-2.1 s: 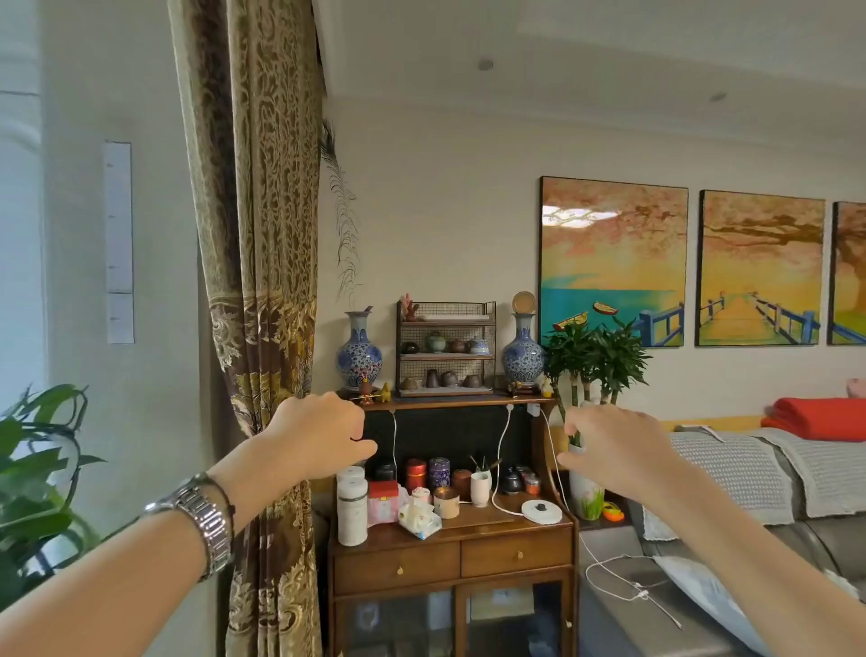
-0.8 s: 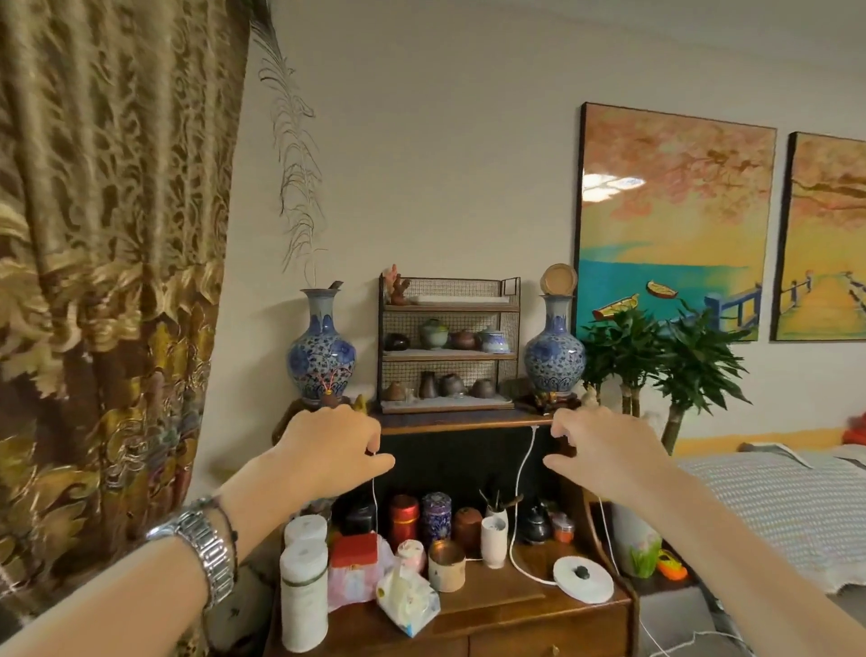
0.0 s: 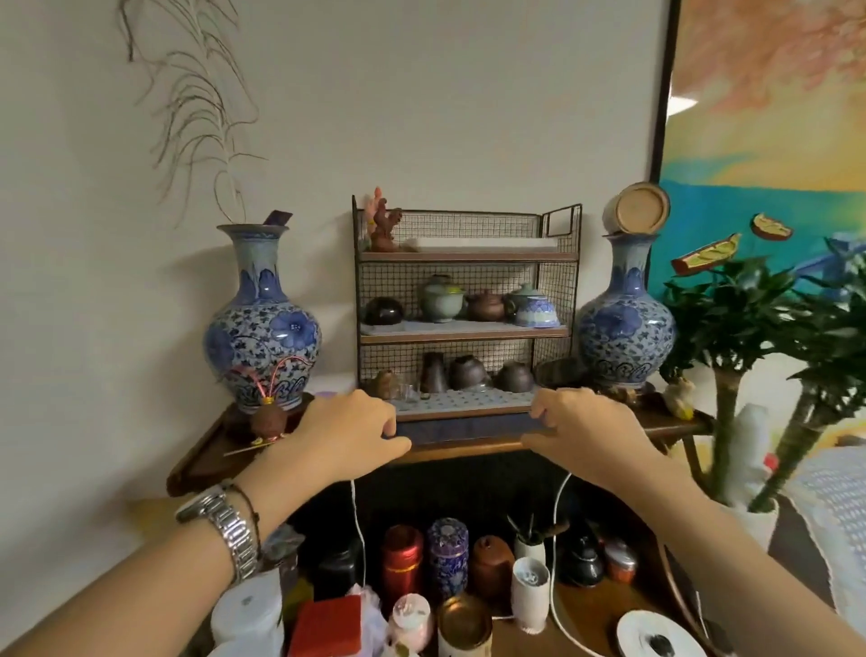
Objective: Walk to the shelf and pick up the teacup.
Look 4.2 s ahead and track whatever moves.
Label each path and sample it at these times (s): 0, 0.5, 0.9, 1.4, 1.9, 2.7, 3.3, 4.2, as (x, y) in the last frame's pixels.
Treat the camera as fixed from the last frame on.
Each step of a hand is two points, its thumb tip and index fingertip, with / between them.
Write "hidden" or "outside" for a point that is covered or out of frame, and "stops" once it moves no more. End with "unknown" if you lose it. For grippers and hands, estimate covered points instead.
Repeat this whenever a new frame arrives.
left hand: (415, 435)/(394, 436) (434, 399)/(422, 403) (435, 399)/(428, 369) (424, 414)/(416, 386) stops
right hand: (522, 424)/(525, 403) (480, 392)/(480, 375) (453, 388)/(456, 362) (437, 380)/(437, 351) (433, 379)/(430, 352) (431, 374)/(432, 352) (434, 380)/(440, 354) (447, 391)/(456, 367)

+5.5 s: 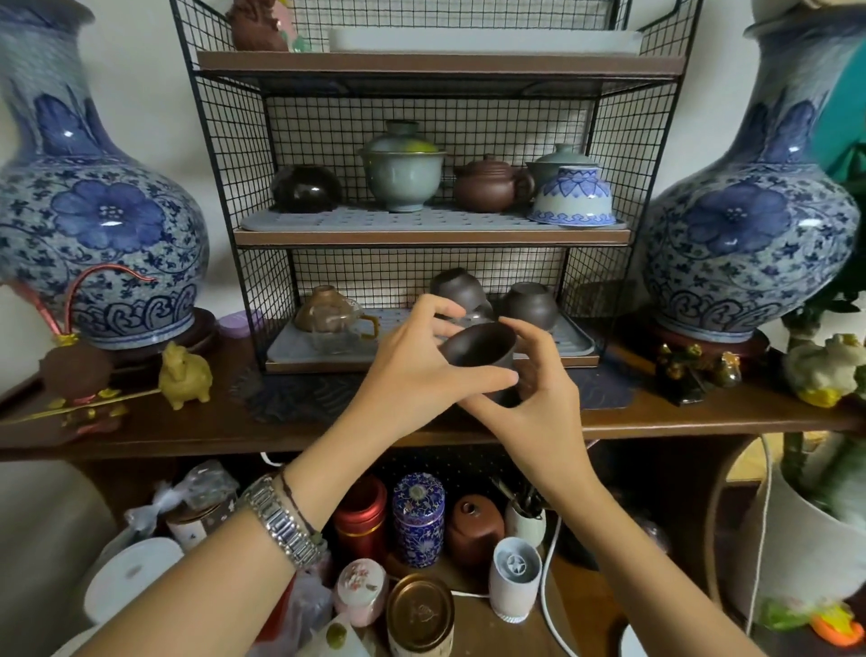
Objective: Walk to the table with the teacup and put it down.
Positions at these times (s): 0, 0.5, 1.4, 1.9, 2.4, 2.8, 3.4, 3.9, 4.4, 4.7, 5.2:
tall dark brown clay teacup: (484, 358) (508, 383) outside hidden hidden hidden hidden hidden hidden hidden hidden
left hand: (514, 371)/(471, 312) (475, 335)/(458, 321) (832, 652)/outside unknown
right hand: (452, 388)/(495, 319) (474, 399)/(519, 346) outside unknown

